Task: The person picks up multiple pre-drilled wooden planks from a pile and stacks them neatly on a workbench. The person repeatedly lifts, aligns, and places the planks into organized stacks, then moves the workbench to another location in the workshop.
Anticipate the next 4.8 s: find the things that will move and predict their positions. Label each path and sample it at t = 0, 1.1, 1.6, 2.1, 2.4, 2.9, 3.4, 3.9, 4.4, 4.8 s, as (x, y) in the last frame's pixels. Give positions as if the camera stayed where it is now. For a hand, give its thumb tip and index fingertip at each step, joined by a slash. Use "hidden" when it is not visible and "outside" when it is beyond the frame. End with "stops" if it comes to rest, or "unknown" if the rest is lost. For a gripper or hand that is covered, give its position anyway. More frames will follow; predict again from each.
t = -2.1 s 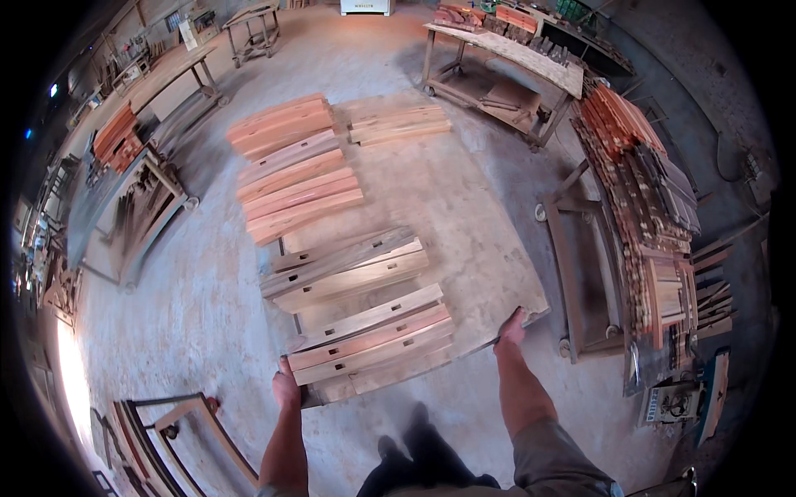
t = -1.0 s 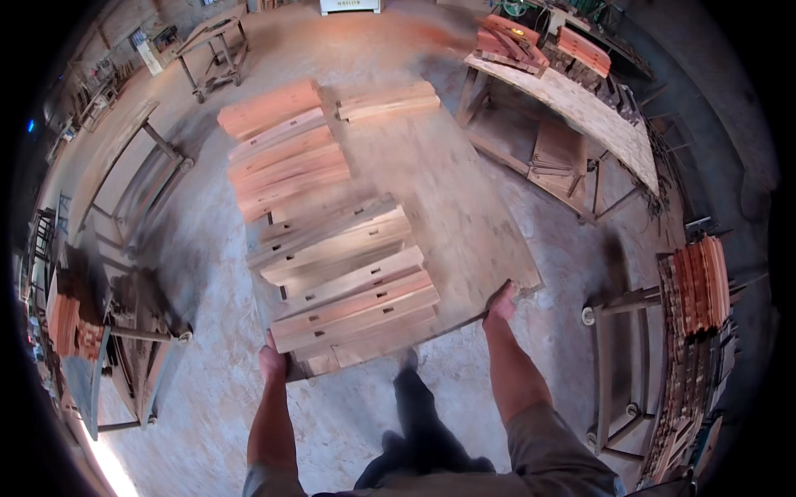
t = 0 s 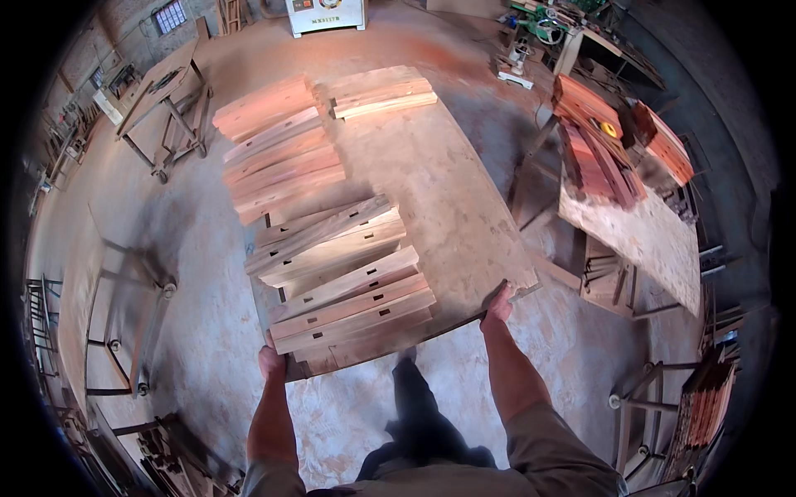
wheeled workbench loaded with drilled planks: (373, 193) (334, 22) (347, 4) (367, 1) (372, 4) outside outside outside outside outside
left hand: (274, 334)/(275, 348) (267, 86)/(263, 106) (283, 54)/(279, 71) (295, 47)/(290, 55) (297, 48)/(293, 55) (303, 33)/(298, 45) (306, 36)/(302, 42) (300, 33)/(297, 39) (315, 69)/(318, 73) (301, 69)/(310, 74)
right hand: (507, 281)/(498, 298) (410, 63)/(409, 86) (408, 45)/(409, 63) (411, 33)/(409, 50) (412, 32)/(410, 48) (410, 27)/(408, 42) (412, 27)/(411, 42) (415, 22)/(415, 36) (416, 20)/(417, 36) (417, 31)/(415, 39)

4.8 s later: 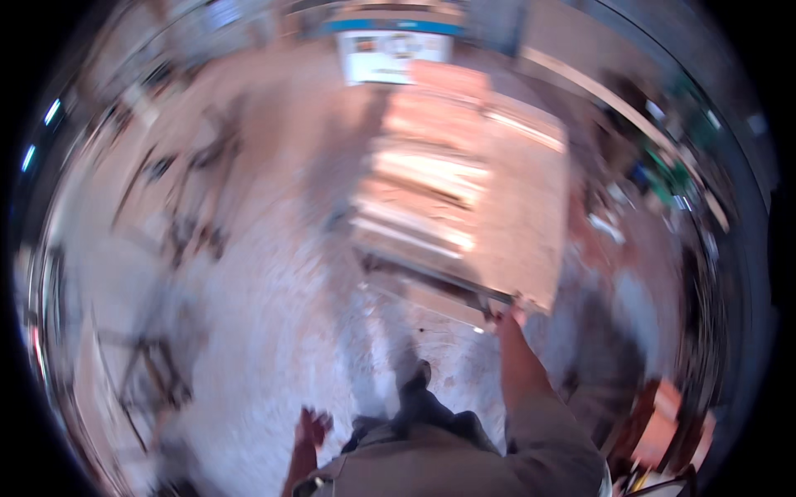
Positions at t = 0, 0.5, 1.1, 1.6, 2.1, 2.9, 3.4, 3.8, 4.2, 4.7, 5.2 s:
wheeled workbench loaded with drilled planks: (463, 189) (450, 257) (450, 257) hidden hidden hidden hidden hidden hidden hidden hidden
left hand: (307, 408)/(322, 411) outside outside outside outside outside unknown
right hand: (516, 301)/(506, 306) (448, 417)/(448, 423) (266, 429)/(269, 430) (191, 474)/(197, 470) outside unknown

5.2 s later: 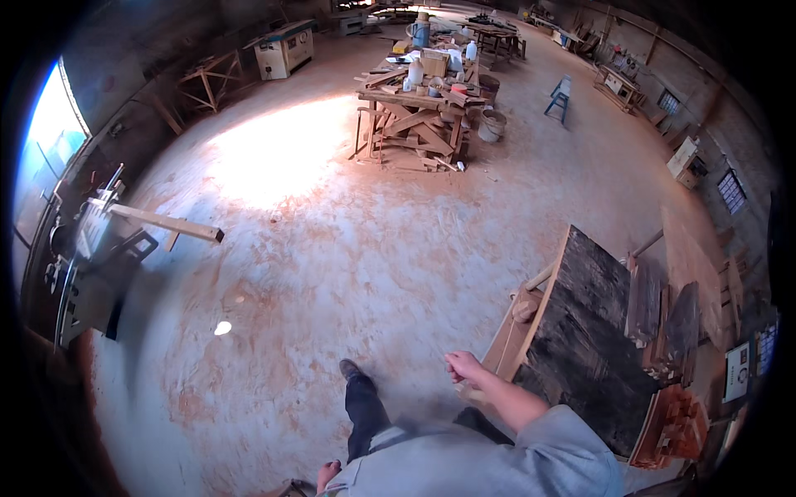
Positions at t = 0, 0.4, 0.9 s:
left hand: (337, 458)/(338, 463) (295, 251)/(292, 253) (263, 183)/(260, 192)
right hand: (450, 357)/(451, 368) (438, 299)/(436, 306) (372, 151)/(371, 155)

